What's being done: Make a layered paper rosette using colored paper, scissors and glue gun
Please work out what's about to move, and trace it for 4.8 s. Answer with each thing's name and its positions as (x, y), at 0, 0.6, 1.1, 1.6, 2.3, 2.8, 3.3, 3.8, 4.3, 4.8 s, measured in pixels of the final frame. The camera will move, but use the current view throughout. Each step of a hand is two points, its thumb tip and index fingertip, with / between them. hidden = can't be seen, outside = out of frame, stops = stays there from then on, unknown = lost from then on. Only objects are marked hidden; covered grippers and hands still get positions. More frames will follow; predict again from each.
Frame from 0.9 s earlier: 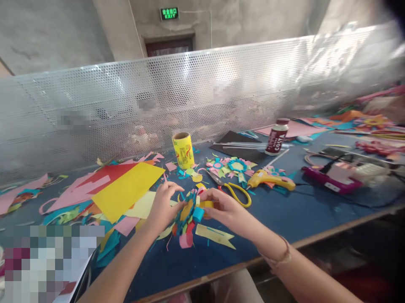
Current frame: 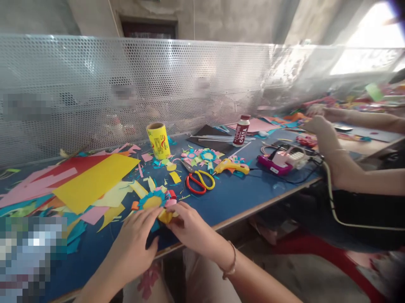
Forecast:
yellow paper loop: (166, 216) (153, 219) (146, 228) (145, 227) (159, 216) (158, 219) stops
yellow hot glue gun: (230, 166) (230, 166) (227, 165) (218, 167) (198, 172) (185, 185) (194, 185) (192, 186) (179, 189) (177, 193)
left hand: (152, 229)/(164, 208) (154, 224)/(158, 217) (148, 233)/(153, 225) (149, 233)/(153, 222) (160, 222)/(162, 215) (158, 222)/(160, 215) (158, 216)/(156, 208) (155, 209)/(156, 211) (151, 199)/(155, 201) (151, 198)/(153, 201)
right hand: (170, 224)/(163, 215) (211, 178)/(210, 171) (227, 169)/(238, 167) unknown

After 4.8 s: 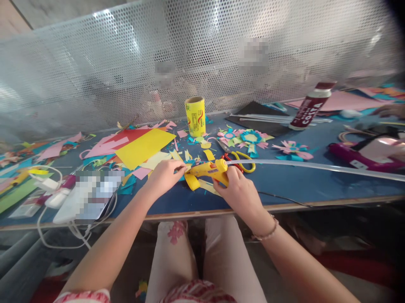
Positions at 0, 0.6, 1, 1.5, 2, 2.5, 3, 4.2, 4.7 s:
layered paper rosette: (182, 173) (181, 173) hidden hidden hidden hidden hidden (189, 167) (187, 171)
yellow hot glue gun: (211, 169) (209, 169) (209, 171) (209, 170) (210, 172) (211, 177) (224, 179) hidden (281, 138)
left hand: (186, 168)/(187, 172) (185, 168)/(187, 172) (186, 168)/(187, 171) (186, 167)/(187, 170) (187, 167)/(188, 171) (187, 168)/(189, 171) (186, 167)/(188, 171) (186, 175)/(188, 178) (169, 181)/(191, 169)
right hand: (217, 178)/(224, 177) (218, 179)/(222, 181) (220, 179)/(222, 180) (218, 181)/(220, 179) (223, 183)/(220, 180) (223, 183)/(222, 184) (228, 185)/(230, 182) unknown

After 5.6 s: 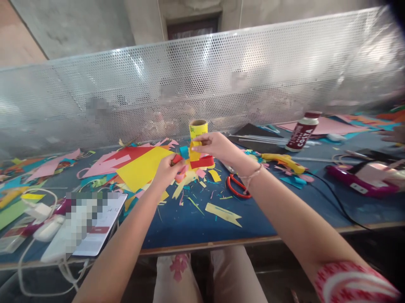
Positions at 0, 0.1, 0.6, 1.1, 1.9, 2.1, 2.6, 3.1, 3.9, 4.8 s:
layered paper rosette: (190, 164) (189, 163) (177, 162) (171, 165) (167, 159) (172, 156) (179, 157) (188, 164) (185, 184) (186, 180)
yellow paper loop: (195, 151) (192, 147) (178, 143) (172, 147) (161, 148) (168, 150) (175, 140) (190, 142) (179, 161) (179, 159)
left hand: (187, 161)/(185, 160) (185, 160)/(184, 157) (174, 158)/(171, 156) (174, 160)/(167, 164) (167, 159)/(164, 162) (169, 160)/(167, 163) (183, 182)/(179, 155) (188, 176)/(187, 159) (181, 150)/(187, 156) (184, 154)/(185, 154)
right hand: (192, 148)/(190, 145) (189, 150)/(187, 143) (175, 145)/(176, 139) (171, 149)/(170, 143) (178, 156)/(168, 149) (178, 172)/(168, 160) (184, 174)/(179, 159) (191, 158)/(191, 158) (189, 174)/(190, 176) (186, 171)/(186, 169)

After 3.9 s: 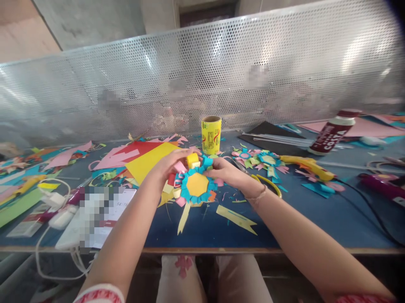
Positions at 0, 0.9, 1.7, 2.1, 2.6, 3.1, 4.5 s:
layered paper rosette: (197, 184) (198, 181) (199, 178) (200, 178) (200, 179) (201, 171) (199, 170)
yellow paper loop: (193, 160) (192, 159) (192, 155) (191, 156) (192, 155) (197, 149) (201, 147)
left hand: (195, 148)/(200, 154) (198, 153)/(198, 152) (194, 160)/(202, 156) (198, 161)/(206, 159) (197, 162)/(205, 159) (192, 159)/(189, 155) (187, 162)/(184, 160)
right hand: (201, 174)/(203, 176) (198, 170)/(198, 168) (198, 170)/(198, 165) (199, 169)/(198, 166) (199, 170)/(199, 166) (200, 162)/(203, 162) (200, 162)/(202, 159)

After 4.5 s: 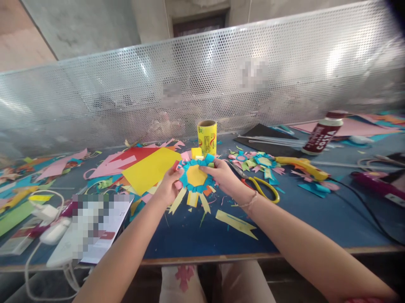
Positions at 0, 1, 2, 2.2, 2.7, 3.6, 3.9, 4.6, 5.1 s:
layered paper rosette: (196, 175) (171, 159) (165, 148) (164, 146) (157, 147) (169, 149) (170, 150) (155, 148) (169, 150)
left hand: (184, 168)/(181, 165) (167, 160)/(158, 162) unknown
right hand: (197, 167)/(198, 164) (187, 187)/(182, 180) (214, 166)/(214, 170) (207, 170)/(204, 160) (195, 179)/(197, 185) (190, 174)/(195, 177) (194, 175)/(198, 180) (209, 168)/(205, 170) (190, 175)/(196, 175)

